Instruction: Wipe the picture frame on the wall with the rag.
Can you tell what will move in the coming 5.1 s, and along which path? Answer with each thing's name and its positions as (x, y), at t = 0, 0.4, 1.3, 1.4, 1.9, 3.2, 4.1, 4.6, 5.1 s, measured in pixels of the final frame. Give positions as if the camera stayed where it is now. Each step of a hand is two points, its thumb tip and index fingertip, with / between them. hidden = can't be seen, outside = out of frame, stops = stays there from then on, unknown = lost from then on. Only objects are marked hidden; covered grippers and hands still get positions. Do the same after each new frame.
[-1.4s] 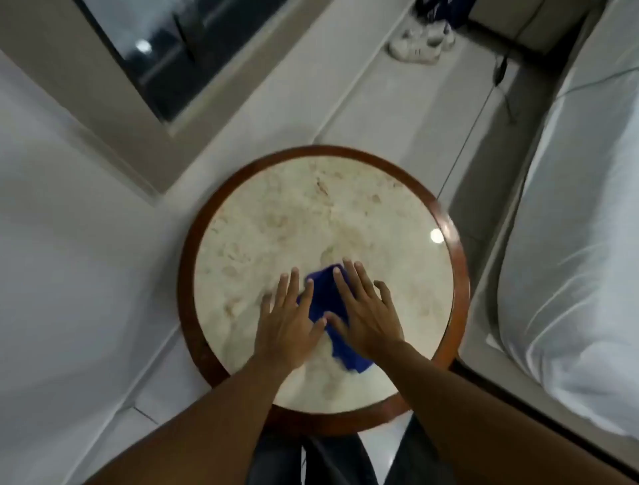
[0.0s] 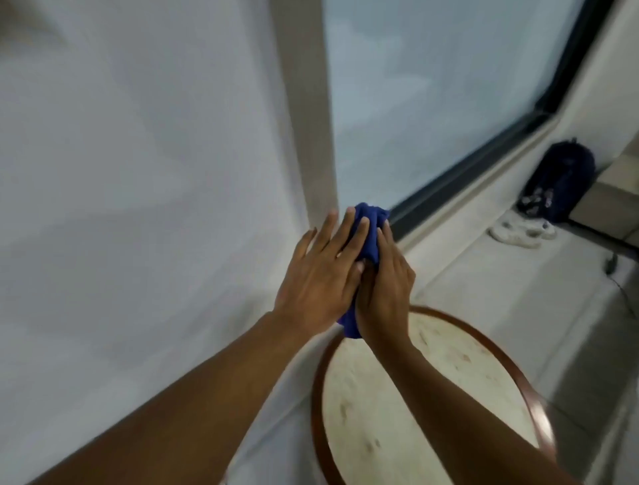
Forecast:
blue rag: (363, 262) hidden hidden hidden hidden hidden hidden hidden outside

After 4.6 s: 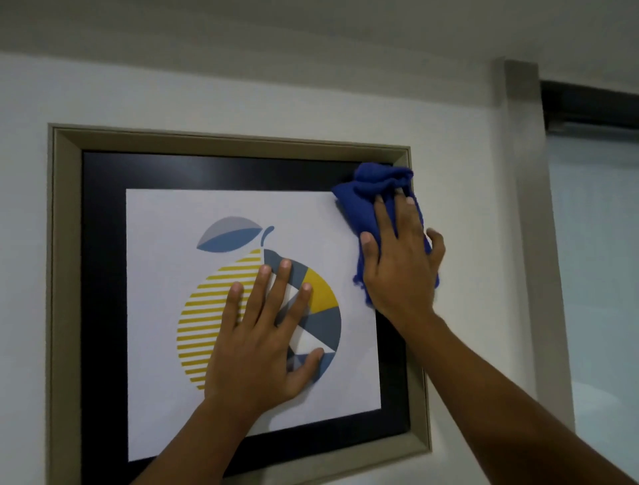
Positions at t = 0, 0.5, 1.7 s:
blue rag: (385, 230) (365, 389) outside
left hand: (318, 347)/(301, 283) (310, 349)/(300, 282) outside
right hand: (370, 235)/(385, 204) (336, 414)/(351, 373) outside

